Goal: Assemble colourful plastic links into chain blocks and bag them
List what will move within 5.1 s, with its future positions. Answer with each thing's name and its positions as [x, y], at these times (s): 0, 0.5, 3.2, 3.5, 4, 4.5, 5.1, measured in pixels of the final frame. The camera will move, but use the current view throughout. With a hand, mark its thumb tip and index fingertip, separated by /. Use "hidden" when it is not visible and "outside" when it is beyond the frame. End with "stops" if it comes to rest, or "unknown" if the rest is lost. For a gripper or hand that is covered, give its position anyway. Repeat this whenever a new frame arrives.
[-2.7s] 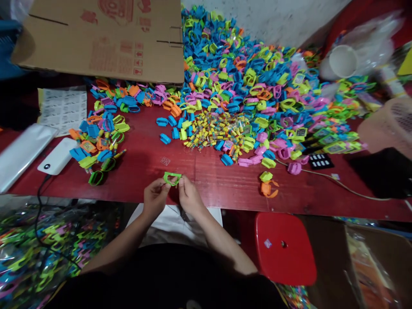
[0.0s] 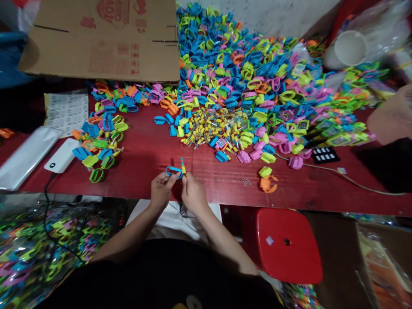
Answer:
blue plastic link: hidden hidden hidden [125, 95] [167, 141] [182, 172] [183, 174]
small yellow connector: [183, 168] [210, 184] hidden [201, 178] [211, 179] [194, 175] [191, 178]
left hand: [178, 174]/[177, 173] [181, 182]/[179, 182] outside [128, 98]/[126, 91] [173, 143]/[171, 148] [181, 179]/[186, 182] [176, 182]/[186, 185]

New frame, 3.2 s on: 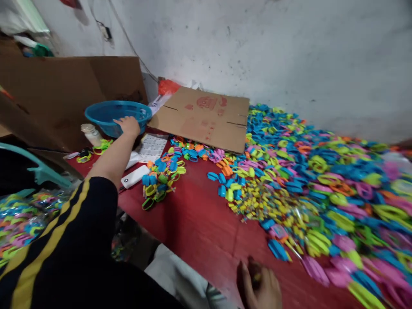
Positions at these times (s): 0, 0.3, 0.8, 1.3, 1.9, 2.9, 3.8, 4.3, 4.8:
blue plastic link: hidden [203, 151] [222, 199] [241, 249] [239, 250] hidden hidden hidden hidden
blue plastic link: [212, 176] [212, 176] [212, 176] [212, 176] [212, 176] hidden hidden [149, 179] [224, 210]
small yellow connector: hidden [249, 262] [266, 275] [254, 262] [250, 263] hidden hidden hidden hidden
small yellow connector: hidden hidden hidden hidden hidden hidden [260, 242] [258, 240] [233, 212]
left hand: [137, 124]/[131, 119] [206, 154]/[205, 149] [228, 204]/[223, 206] [238, 256]/[244, 265] [226, 254]/[237, 266] [214, 183]/[219, 175] [149, 197]/[147, 185] [158, 182]/[158, 179] [226, 217]/[225, 212]

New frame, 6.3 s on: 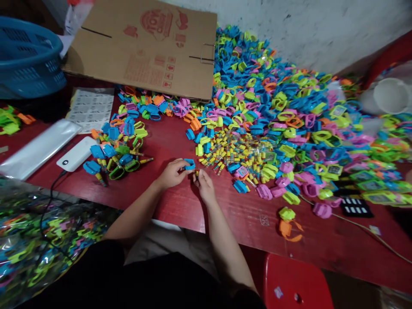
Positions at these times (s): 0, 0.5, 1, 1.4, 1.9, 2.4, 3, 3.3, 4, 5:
blue plastic link: hidden hidden hidden hidden hidden hidden [192, 165] [198, 166] [199, 175] [198, 166]
green plastic link: hidden hidden hidden hidden hidden hidden [167, 135] [177, 147] stops
left hand: [192, 171]/[189, 170] [191, 173]/[189, 179] [191, 175]/[190, 182] [189, 180]/[196, 183] [125, 151]/[122, 149] [161, 104]/[153, 97] [183, 146]/[183, 146] [201, 160]/[199, 157] [203, 169]/[202, 171] [199, 169]/[203, 173]
right hand: [200, 170]/[193, 176] [198, 173]/[197, 177] [200, 172]/[195, 181] [195, 171]/[196, 181] [211, 176]/[211, 168] [214, 173]/[214, 169] [215, 174]/[215, 170] [221, 173]/[214, 172] [207, 165]/[203, 167] [205, 166]/[199, 175]

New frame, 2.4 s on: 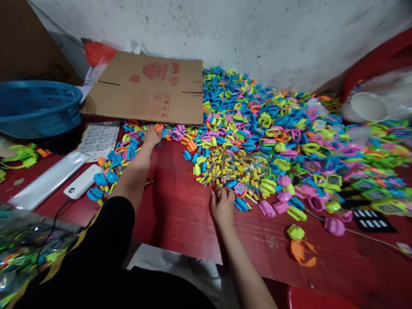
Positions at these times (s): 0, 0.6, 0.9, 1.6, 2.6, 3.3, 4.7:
blue plastic link: hidden [192, 184] [197, 185] [198, 194] [198, 184] hidden hidden
blue plastic link: hidden hidden [172, 169] [172, 169] [172, 169] [170, 166] [199, 191]
green plastic link: hidden [164, 160] [169, 170] stops
small yellow connector: hidden hidden hidden hidden hidden [218, 185] [206, 198]
left hand: [162, 130]/[155, 125] [182, 166]/[182, 166] [198, 179]/[196, 176] [201, 187]/[200, 190] [197, 188]/[202, 192] [174, 170]/[176, 171] [190, 192]/[201, 195]
right hand: [214, 191]/[214, 187] [215, 192]/[216, 188] [219, 191]/[213, 190] [205, 184]/[202, 185] [202, 185]/[198, 194] [213, 184]/[216, 184] [207, 191]/[208, 199]

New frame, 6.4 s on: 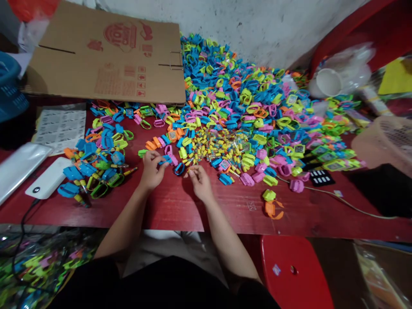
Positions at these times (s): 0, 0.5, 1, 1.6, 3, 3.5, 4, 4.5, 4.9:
blue plastic link: [165, 160] [181, 170] [181, 171] [180, 170] hidden hidden hidden hidden hidden
green plastic link: [142, 154] [142, 154] [142, 154] [142, 154] [182, 170] [182, 171] [98, 159] hidden hidden
pink plastic link: [174, 160] [174, 160] [174, 160] [174, 160] [174, 160] [174, 160] [174, 160] [171, 158] [164, 167]
pink plastic link: [169, 150] [169, 150] [169, 150] [169, 150] [169, 150] [169, 150] [169, 150] [169, 150] [172, 166]
left hand: [166, 162]/[165, 163] [181, 174]/[183, 174] [176, 176]/[185, 178] [178, 173]/[180, 175] [183, 175]/[181, 176] [179, 176]/[186, 181] [128, 152]/[124, 149] [176, 158]/[174, 163] [162, 156]/[155, 162]
right hand: [189, 169]/[190, 170] [189, 171]/[185, 177] [186, 173]/[184, 176] [186, 173]/[183, 178] [189, 173]/[182, 176] [183, 175]/[179, 179] [193, 171]/[192, 166] [191, 173]/[194, 175] [194, 175]/[191, 171]

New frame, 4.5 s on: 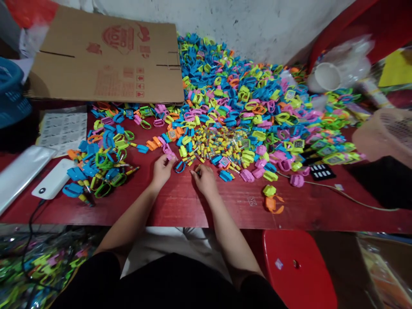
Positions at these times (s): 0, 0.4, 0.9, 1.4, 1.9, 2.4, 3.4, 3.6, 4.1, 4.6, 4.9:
pink plastic link: [171, 156] [164, 165] [166, 189] [201, 224] [226, 280] outside [230, 284] [224, 270] [221, 261] [207, 231] hidden
pink plastic link: [167, 149] [172, 164] [174, 186] [200, 182] stops
small yellow connector: hidden [199, 172] [206, 188] [218, 214] [238, 258] [248, 297] [238, 260] [234, 268] [229, 260] hidden hidden
left hand: [176, 156]/[174, 161] [162, 155]/[156, 161] [165, 173]/[159, 174] [192, 209]/[186, 203] [213, 255]/[207, 238] [217, 279]/[215, 272] [217, 265]/[218, 263] [206, 249]/[213, 246] [202, 255]/[221, 258] [191, 230]/[205, 228] [107, 169]/[106, 169]
right hand: [192, 171]/[195, 172] [194, 173]/[191, 169] [175, 188]/[174, 186] unknown

